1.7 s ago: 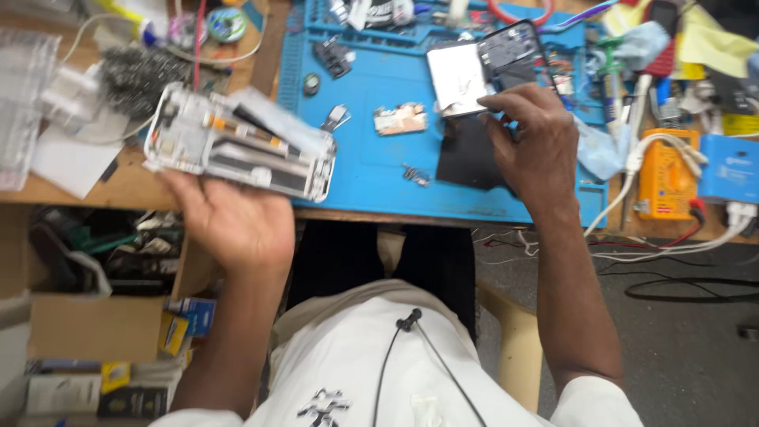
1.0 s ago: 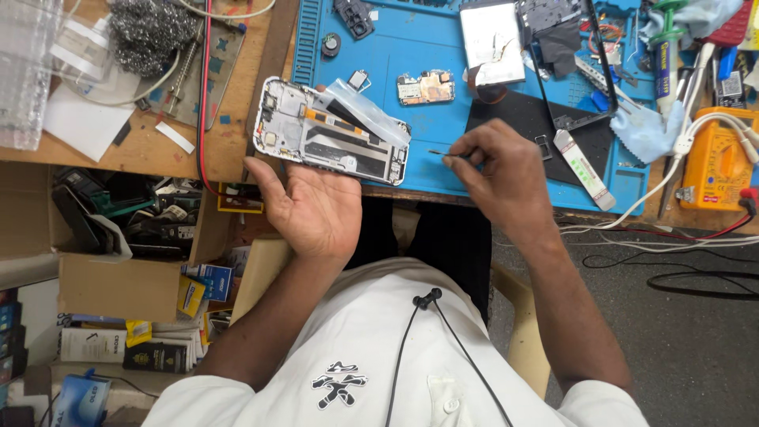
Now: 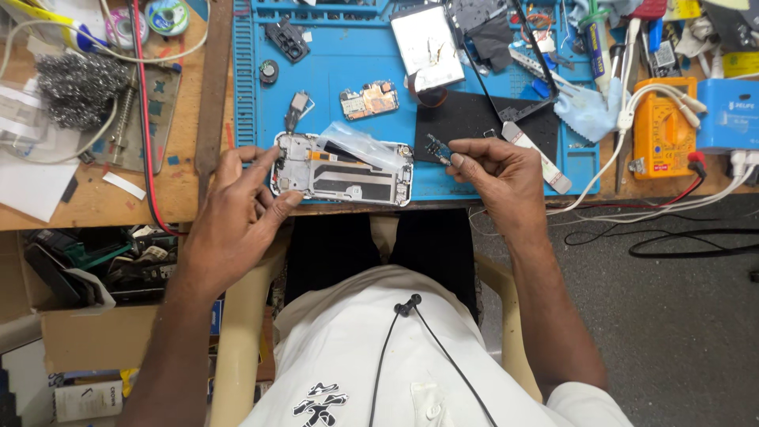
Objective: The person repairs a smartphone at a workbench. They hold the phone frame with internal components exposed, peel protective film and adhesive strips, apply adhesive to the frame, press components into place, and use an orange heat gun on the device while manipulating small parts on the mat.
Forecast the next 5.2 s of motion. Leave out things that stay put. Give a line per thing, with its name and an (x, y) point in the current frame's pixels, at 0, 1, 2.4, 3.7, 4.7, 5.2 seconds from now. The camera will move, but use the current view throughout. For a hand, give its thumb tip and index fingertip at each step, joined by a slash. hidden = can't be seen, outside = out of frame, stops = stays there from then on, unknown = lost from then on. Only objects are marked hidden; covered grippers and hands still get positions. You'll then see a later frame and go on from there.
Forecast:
small blue circuit board: (438, 148) (360, 128) (371, 138) (375, 144) stops
orange flex cable: (427, 93) (425, 83) (431, 98) (422, 106) (426, 100) (417, 119)
left hand: (296, 197)/(276, 149) (344, 123)/(358, 101) (361, 141)/(350, 115) (375, 151)/(363, 136) (379, 155)/(372, 139) (371, 149)/(372, 131)
right hand: (455, 157)/(454, 143) (424, 118)/(424, 105) (413, 142)/(434, 81) (397, 149)/(425, 91) (410, 136)/(432, 83) (431, 137)/(432, 119)

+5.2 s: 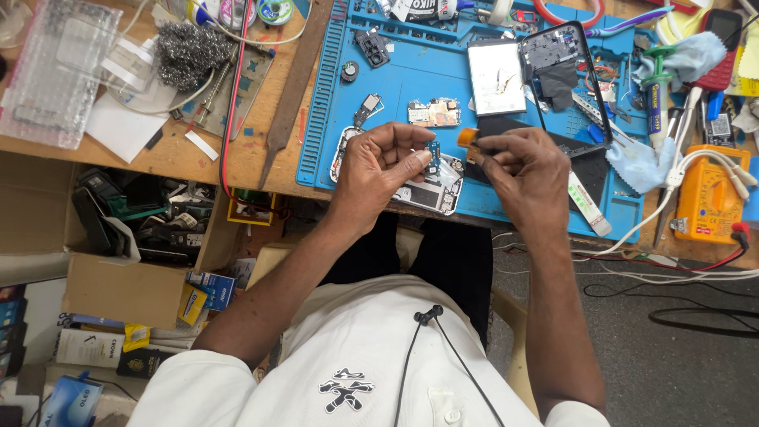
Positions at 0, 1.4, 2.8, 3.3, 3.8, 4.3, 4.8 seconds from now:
small blue circuit board: (433, 158) (452, 68) (454, 71) (454, 67) (451, 48) (452, 46) (467, 69)
orange flex cable: (471, 140) (449, 138) (449, 138) (449, 138) (449, 138) (466, 119) (526, 66)
left hand: (427, 157)/(432, 141) (451, 59)/(455, 49) (452, 61)/(456, 51) (451, 58)/(455, 49) (452, 43)/(456, 30) (448, 41)/(452, 30) (465, 66)/(471, 56)
right hand: (481, 159)/(485, 142) (464, 61)/(460, 70) (467, 64)/(460, 70) (468, 53)/(463, 62) (516, 45)/(515, 34) (475, 124)/(477, 121) (513, 63)/(517, 57)

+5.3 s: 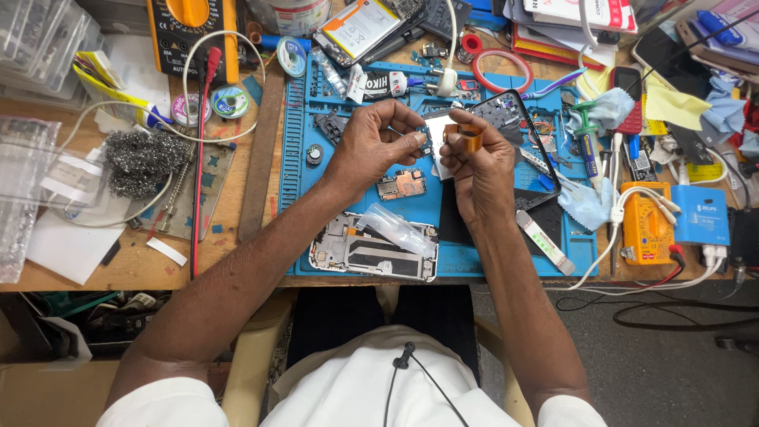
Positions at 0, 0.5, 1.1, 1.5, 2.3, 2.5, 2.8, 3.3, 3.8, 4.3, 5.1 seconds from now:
orange flex cable: (467, 139) (458, 145) (453, 147) (454, 149) (450, 150) (451, 151) (451, 151) (442, 157) (445, 156) (443, 154) (405, 137)
left hand: (423, 137)/(423, 128) (422, 137)/(427, 127) (424, 141)/(427, 133) (424, 142)/(426, 133) (425, 142)/(428, 134) (425, 142)/(429, 134) (424, 143)/(428, 134) (427, 146)/(424, 135) (428, 144)/(426, 132) (423, 138)/(423, 129) (384, 135)/(383, 112)
right hand: (451, 135)/(457, 114) (439, 143)/(445, 125) (436, 145)/(441, 129) (437, 143)/(441, 129) (435, 149)/(440, 129) (435, 145)/(441, 130) (434, 144)/(440, 131) (429, 146)/(438, 136) (433, 143)/(437, 129) (431, 145)/(435, 123) (405, 165)/(419, 111)

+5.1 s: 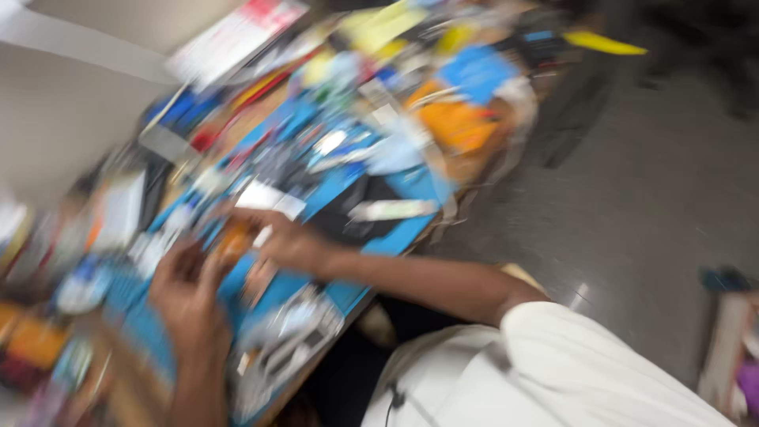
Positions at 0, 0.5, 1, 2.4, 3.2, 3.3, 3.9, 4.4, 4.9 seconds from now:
orange flex cable: (234, 241) (316, 205) (312, 281) (313, 310) (302, 304) (308, 306) (315, 301) stops
left hand: (216, 258)/(200, 242) (257, 285)/(221, 265) (311, 296)/(298, 278) (314, 327)/(297, 312) (308, 321)/(292, 313) (314, 322)/(298, 315) (322, 315)/(304, 313) stops
right hand: (257, 257)/(223, 215) (306, 223)/(287, 201) (321, 271)/(304, 260) (336, 313)/(323, 292) (334, 310)/(322, 290) (334, 310)/(321, 289) (348, 298)/(327, 283) (347, 298)/(328, 283) (344, 304)/(325, 289)

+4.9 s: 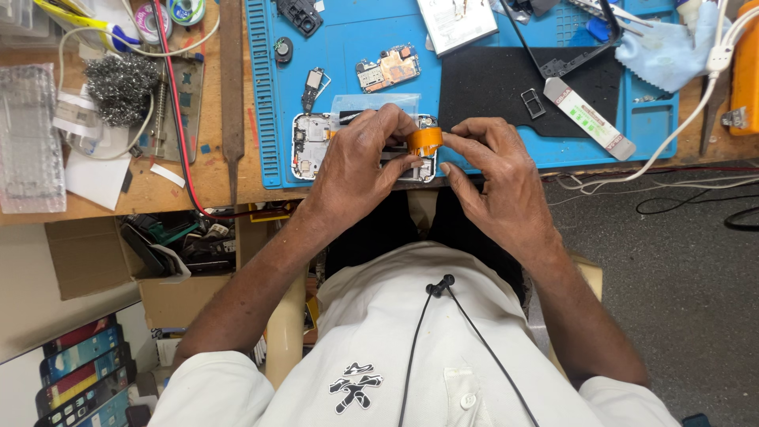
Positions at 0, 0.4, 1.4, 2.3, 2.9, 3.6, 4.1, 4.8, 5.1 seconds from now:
white smartphone frame: (365, 147) (365, 147) (365, 147) (371, 167) (259, 57) outside outside outside outside
orange flex cable: (426, 140) (421, 133) (423, 132) (429, 167) (321, 142) (368, 75) (406, 22) (397, 6) (398, 18)
left hand: (422, 160)/(408, 138) (419, 159)/(406, 135) (412, 159)/(411, 136) (390, 221)/(395, 198) (265, 118)/(257, 69) outside outside outside outside
right hand: (443, 166)/(440, 137) (456, 162)/(438, 151) (468, 156)/(437, 148) (420, 217)/(423, 135) (396, 63)/(371, 23) outside (428, 26)/(423, 9) (401, 52)/outside (402, 52)/(402, 31)

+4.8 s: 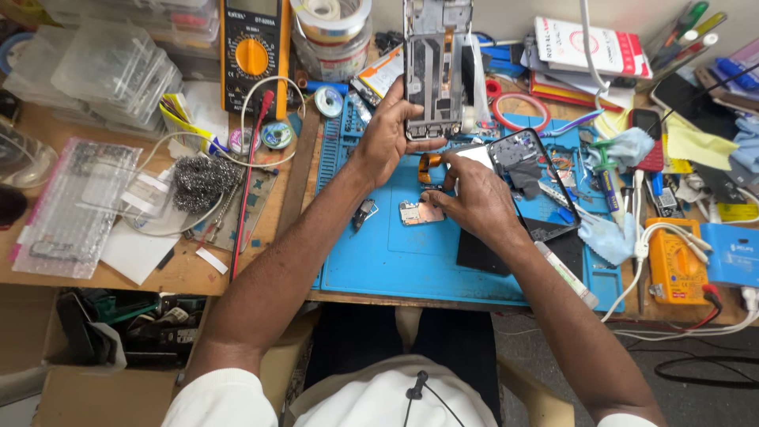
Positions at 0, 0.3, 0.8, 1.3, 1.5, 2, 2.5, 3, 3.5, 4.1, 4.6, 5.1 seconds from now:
white smartphone frame: (436, 65) (434, 65) (428, 65) (423, 78) (426, 81) (439, 76) (456, 75) (439, 89) (449, 103) (450, 110) (447, 105) (434, 98)
small blue circuit board: (429, 192) (428, 195) (447, 172) (491, 128) (487, 139) hidden hidden hidden (446, 156) (440, 164) (439, 162) hidden
orange flex cable: (428, 167) (426, 174) (453, 146) (515, 95) (514, 143) (451, 157) (436, 158) (500, 124) (463, 154) (455, 163) (454, 161) (443, 145)
left hand: (414, 109)/(423, 70) (410, 108)/(423, 71) (414, 113)/(420, 71) (422, 134)/(418, 94) (423, 134)/(419, 96) (409, 97)/(425, 86) (416, 100)/(421, 90) (411, 103)/(431, 96) (424, 117)/(442, 113) (431, 124)/(444, 117) (438, 163)/(439, 114) (430, 150)/(429, 106)
right hand: (426, 197)/(438, 164) (425, 196)/(426, 182) (445, 183)/(445, 151) (491, 135)/(543, 74) (487, 140)/(518, 88) (469, 154)/(448, 140) (438, 155)/(432, 138) (486, 121)/(485, 115) (449, 153)/(457, 140) (452, 163)/(451, 149) (448, 162)/(445, 148) (448, 160)/(455, 144)

